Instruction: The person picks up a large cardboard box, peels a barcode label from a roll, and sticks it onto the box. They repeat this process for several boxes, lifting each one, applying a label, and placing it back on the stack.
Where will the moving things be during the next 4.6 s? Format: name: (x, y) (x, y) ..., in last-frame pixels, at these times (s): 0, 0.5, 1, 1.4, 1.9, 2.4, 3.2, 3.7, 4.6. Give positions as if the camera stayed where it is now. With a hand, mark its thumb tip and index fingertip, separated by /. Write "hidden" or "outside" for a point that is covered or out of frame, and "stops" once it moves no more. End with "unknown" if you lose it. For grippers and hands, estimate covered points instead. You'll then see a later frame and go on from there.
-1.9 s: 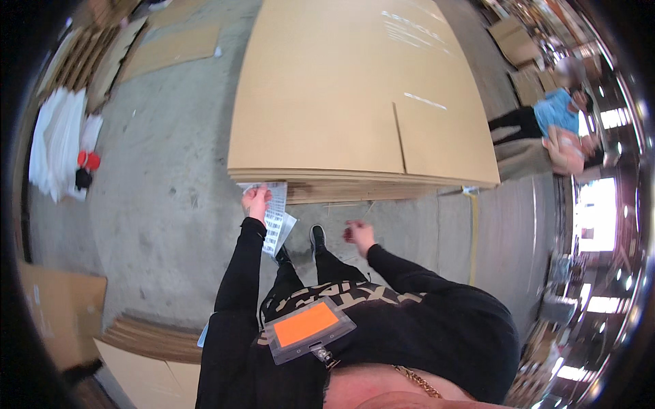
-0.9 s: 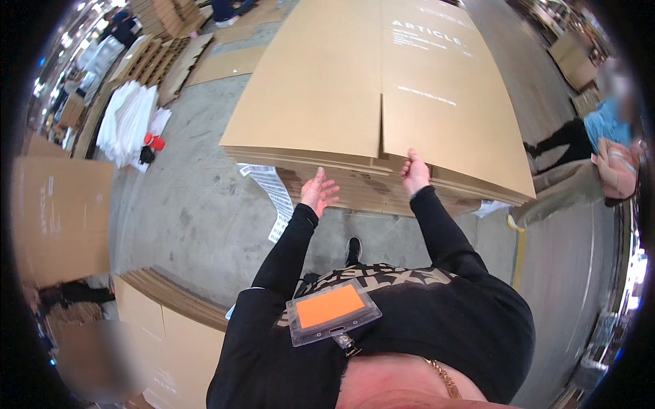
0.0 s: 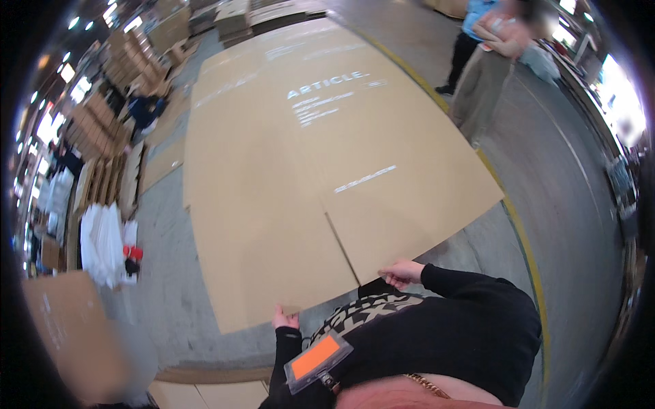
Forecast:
large flattened cardboard box: (302, 138) (315, 122) (315, 130) (300, 140) (313, 121) (316, 92) (303, 89) (291, 96) (337, 80)
left hand: (273, 299)/(279, 295) (279, 292)/(288, 298) (294, 250)/(303, 258) (301, 199)/(309, 205) (315, 139)/(324, 150) (311, 133)/(306, 138) (178, 99)/(180, 107) (157, 114)/(158, 123) (162, 74)/(167, 83)
right hand: (380, 265)/(389, 277) (375, 196)/(398, 207) (366, 201)/(394, 213) (378, 180)/(376, 194) (402, 109)/(408, 121) (395, 79)/(410, 73) (427, 219)/(439, 225) (444, 114)/(451, 118) (468, 41)/(463, 45)

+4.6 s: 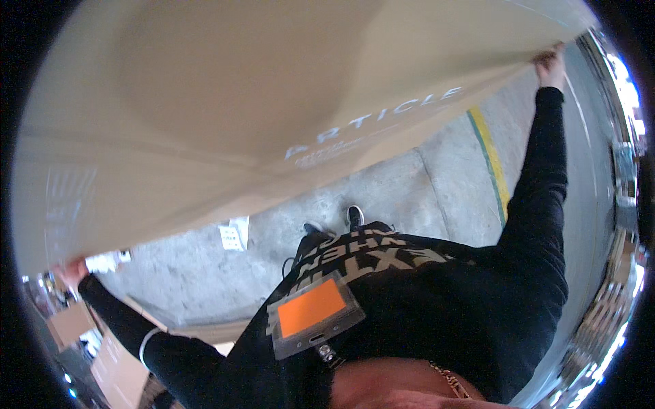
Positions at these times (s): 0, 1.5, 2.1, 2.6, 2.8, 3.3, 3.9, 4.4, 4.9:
large flattened cardboard box: (256, 102) (249, 145) (139, 236) stops
long strip of barcode labels: (234, 234) (234, 234) (234, 234) (234, 234) (234, 234) (234, 234) (215, 233) (212, 239) (216, 235)
left hand: (48, 283)/(53, 261) (107, 279)/(107, 285) (152, 292)/(139, 282) (193, 288)/(193, 289) (184, 281)/(183, 282) (169, 246)/(163, 246) (170, 253)/(171, 252) (171, 255)/(170, 253) (169, 247)/(167, 247)
right hand: (556, 30)/(543, 29) (537, 44)/(524, 42) (308, 184)/(345, 106) (254, 293)/(245, 282) (242, 288)/(234, 276) (297, 290)/(300, 277) (298, 292)/(303, 280) (301, 297)/(308, 286) (274, 288)/(275, 274)

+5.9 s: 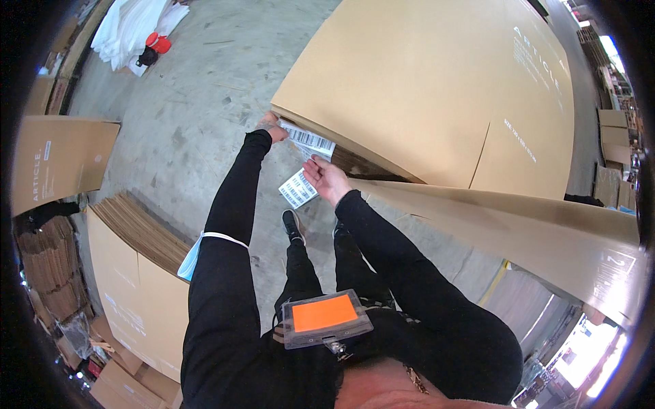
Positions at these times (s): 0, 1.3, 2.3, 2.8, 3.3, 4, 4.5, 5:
white barcode label: (307, 139) (307, 140) (286, 221) (270, 308) (290, 363) (492, 391) (513, 394) (546, 366)
long strip of barcode labels: (300, 179) (295, 177) (324, 165) stops
left hand: (288, 134)/(277, 119) (290, 137)/(282, 126) (225, 209)/(248, 194) (209, 261)/(239, 252) (233, 278)/(269, 275) (474, 404)/(488, 398) (510, 396)/(514, 394) (546, 368)/(546, 368)
right hand: (317, 157)/(312, 156) (316, 149)/(316, 154) (321, 224)/(334, 223) (298, 318)/(307, 323) (317, 360)/(324, 367) (494, 395)/(495, 392) (511, 395)/(512, 392) (540, 370)/(542, 365)

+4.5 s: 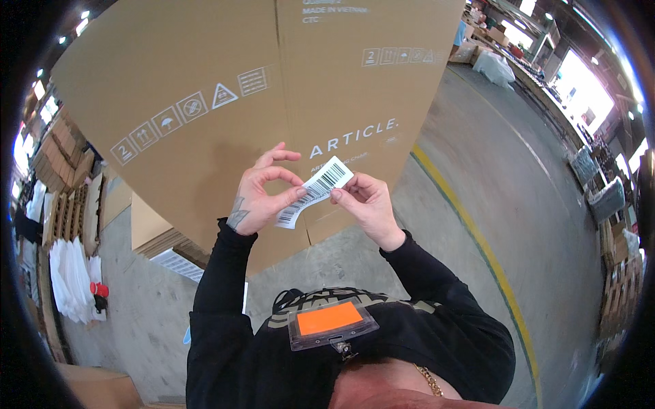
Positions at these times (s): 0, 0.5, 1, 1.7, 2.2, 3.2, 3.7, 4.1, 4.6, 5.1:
white barcode label: (315, 189) (343, 137) (374, 105) (406, 95) (409, 101) (424, 105) stops
left hand: (303, 195)/(300, 189) (332, 137)/(329, 137) (358, 109)/(358, 110) (394, 101)/(392, 98) (396, 91)/(399, 94) (411, 94)/(416, 102) (415, 97)/(414, 101) (419, 99)/(413, 103) stops
right hand: (334, 193)/(334, 191) (359, 144)/(360, 141) (378, 116)/(389, 107) (424, 90)/(425, 87) (431, 98)/(434, 95) (428, 112)/(429, 111) stops

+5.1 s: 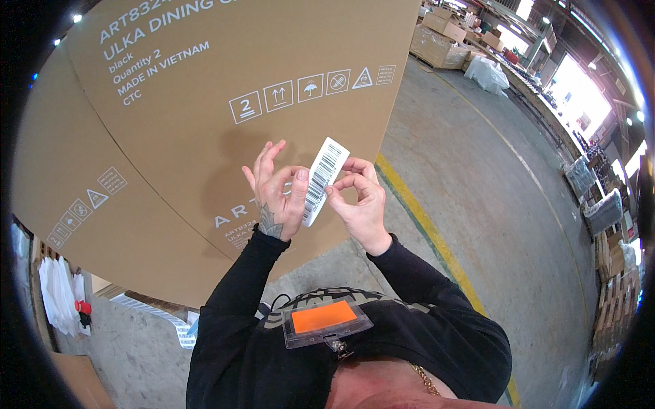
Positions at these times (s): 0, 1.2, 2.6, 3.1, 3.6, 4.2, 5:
white barcode label: (323, 181) (354, 156) (376, 151) (354, 126) (336, 118) (360, 41) outside
left hand: (305, 173)/(302, 170) (303, 180)/(300, 186) (333, 168)/(329, 170) (304, 129)/(299, 128) unknown
right hand: (328, 191)/(334, 190) (365, 165)/(362, 164) (373, 154)/(385, 147) (407, 146)/(394, 140) (375, 128)/(374, 126) (392, 46)/(395, 47) outside

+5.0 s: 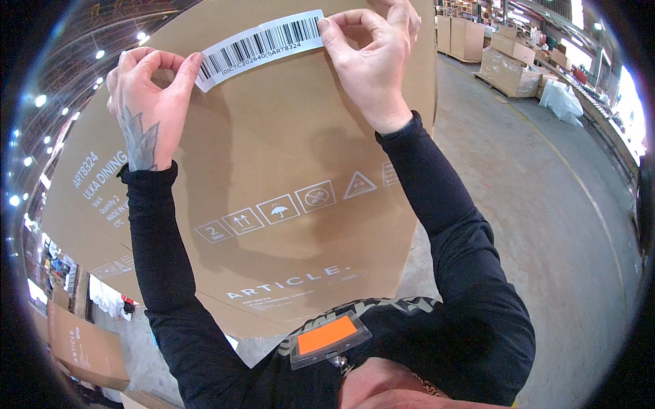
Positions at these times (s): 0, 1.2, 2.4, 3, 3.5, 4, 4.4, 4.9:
left hand: (197, 57)/(176, 68) (197, 56)/(179, 66) (198, 56)/(157, 64) (315, 120)/(262, 53) (266, 122)/(211, 75) (268, 119)/(211, 73) unknown
right hand: (331, 24)/(338, 29) (327, 26)/(333, 30) (325, 26)/(361, 10) (314, 30)/(355, 11) (240, 110)/(242, 40) (265, 76)/(288, 2) (245, 92)/(255, 16) (304, 89)/(329, 18)

